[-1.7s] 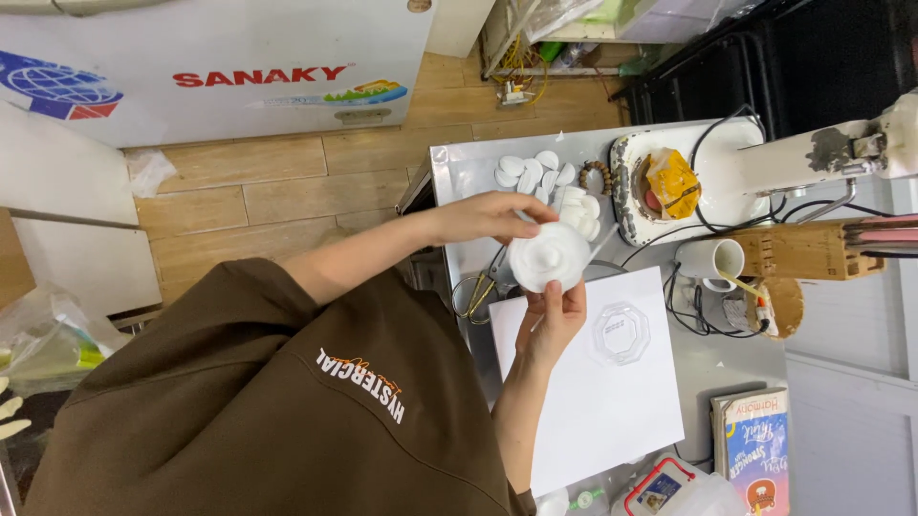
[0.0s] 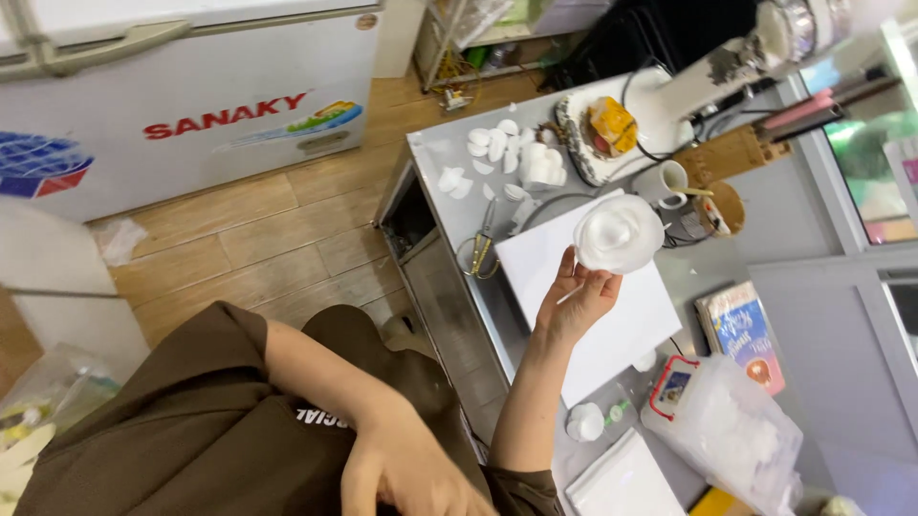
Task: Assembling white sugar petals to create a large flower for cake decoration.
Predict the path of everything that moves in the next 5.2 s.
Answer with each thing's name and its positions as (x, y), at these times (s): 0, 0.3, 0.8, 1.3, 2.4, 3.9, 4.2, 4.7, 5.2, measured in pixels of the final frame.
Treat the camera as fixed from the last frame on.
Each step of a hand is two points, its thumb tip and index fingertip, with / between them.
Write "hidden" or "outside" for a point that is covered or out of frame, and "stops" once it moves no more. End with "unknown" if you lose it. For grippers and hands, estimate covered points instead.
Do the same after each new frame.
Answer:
large white sugar flower: (618, 234) (628, 277) (572, 216) (533, 218) (573, 250) (429, 234) (424, 231) (482, 214) (503, 206)
thin white brush stick: hidden hidden hidden (618, 273) (639, 299) (426, 268) (419, 266) (468, 255) hidden
thin white sugar petal: hidden hidden hidden hidden hidden (464, 203) (469, 203) (538, 171) (525, 191)
right hand: (607, 276)/(610, 252) (613, 314)/(611, 282) (589, 349)/(594, 280) (630, 263)/(623, 270) (643, 288)/(634, 281) (468, 198)/(467, 183) (473, 200)/(481, 193) (538, 170)/(538, 169) (531, 191)/(535, 188)

